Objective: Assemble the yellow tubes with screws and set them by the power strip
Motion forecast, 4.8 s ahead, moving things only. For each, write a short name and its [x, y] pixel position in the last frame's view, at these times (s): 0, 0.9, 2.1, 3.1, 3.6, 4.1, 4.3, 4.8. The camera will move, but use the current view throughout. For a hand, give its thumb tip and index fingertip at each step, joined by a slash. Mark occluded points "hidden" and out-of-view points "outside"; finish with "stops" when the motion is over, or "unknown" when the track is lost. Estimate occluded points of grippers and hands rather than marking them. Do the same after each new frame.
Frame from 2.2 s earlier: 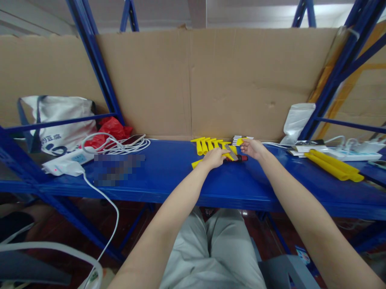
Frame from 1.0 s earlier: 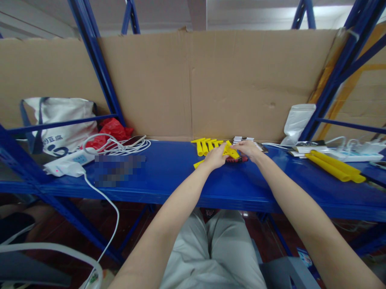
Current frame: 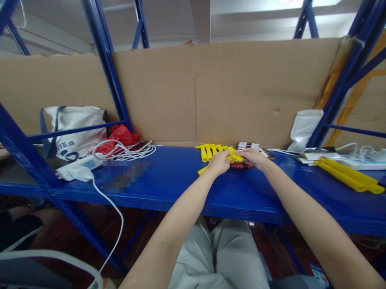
left hand: [230, 159]/[232, 155] [230, 159]/[232, 155] [232, 162]/[234, 157] [233, 162]/[235, 158] [233, 163]/[234, 158] [233, 163]/[235, 158] [233, 164]/[235, 159] [235, 165]/[238, 162]
right hand: [231, 151]/[241, 156] [232, 154]/[240, 156] [258, 161]/[255, 161] [255, 160]/[253, 161] [255, 160]/[254, 162] [254, 157]/[252, 160] [247, 151]/[245, 153] [238, 155]/[238, 156]

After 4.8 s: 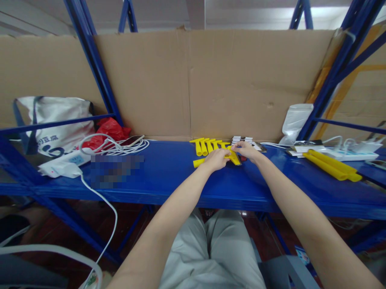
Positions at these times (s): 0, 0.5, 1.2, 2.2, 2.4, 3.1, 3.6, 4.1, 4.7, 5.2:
small yellow clamp plate: [233, 157] [234, 156] [232, 152] [230, 152] [229, 152] [207, 134] hidden hidden hidden hidden
left hand: [229, 159]/[231, 156] [229, 158]/[232, 155] [226, 155]/[228, 148] [222, 158]/[226, 151] [221, 157]/[226, 149] [212, 143]/[213, 141] [219, 152]/[219, 149] [222, 154]/[225, 151] stops
right hand: [232, 149]/[231, 150] [231, 149]/[232, 145] [231, 150]/[231, 152] [251, 151]/[250, 152] [252, 154]/[250, 154] [247, 153]/[246, 154] [249, 156]/[245, 158] [248, 155]/[244, 156] stops

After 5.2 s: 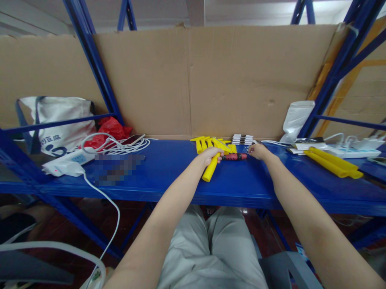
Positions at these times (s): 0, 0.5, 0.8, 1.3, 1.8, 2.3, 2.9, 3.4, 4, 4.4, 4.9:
red and black screwdriver: [235, 157] [235, 157] [235, 157] [235, 157] [235, 157] [235, 157] [234, 157] [240, 143] [257, 132] [253, 133] [253, 133]
left hand: [223, 151]/[224, 151] [223, 152]/[225, 150] [224, 152]/[224, 149] [224, 152]/[226, 149] [224, 150]/[225, 147] [223, 148]/[222, 146] [218, 148]/[217, 145] unknown
right hand: [251, 153]/[247, 153] [249, 150]/[247, 153] [233, 147]/[231, 149] [229, 148]/[229, 150] [227, 145]/[227, 141] [228, 144]/[229, 141] [238, 162]/[241, 160] [245, 129]/[251, 136] [275, 116]/[274, 127] [268, 117]/[270, 128] [267, 116]/[270, 129]

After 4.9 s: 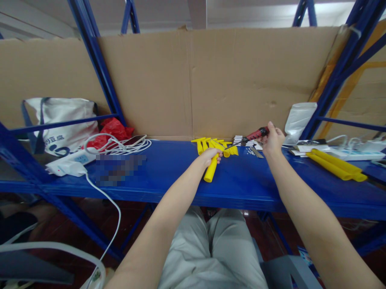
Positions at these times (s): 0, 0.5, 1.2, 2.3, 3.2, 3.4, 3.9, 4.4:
red and black screwdriver: [255, 135] [254, 135] [248, 135] [245, 135] stops
right hand: [269, 118]/[272, 130] [270, 118]/[273, 130] [261, 118]/[263, 124] [258, 121]/[258, 129] [258, 122]/[258, 129] [259, 121]/[256, 128] [258, 122]/[260, 131] [258, 122]/[258, 129]

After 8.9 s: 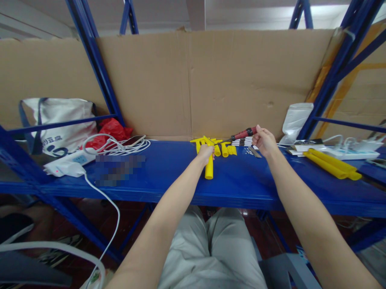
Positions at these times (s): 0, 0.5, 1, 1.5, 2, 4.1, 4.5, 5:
red and black screwdriver: [242, 134] [247, 138] [237, 146] [229, 155] stops
left hand: [215, 149]/[215, 147] [215, 149]/[215, 147] [215, 149]/[215, 147] [215, 149]/[215, 147] [215, 149]/[215, 147] [219, 156]/[226, 148] [219, 156]/[226, 148] [221, 157]/[228, 150]
right hand: [255, 122]/[259, 132] [256, 123]/[262, 132] [243, 138]/[248, 141] [234, 153]/[237, 152] [234, 155]/[238, 158] [249, 157]/[246, 155] [250, 158]/[250, 159] [236, 147]/[236, 148]

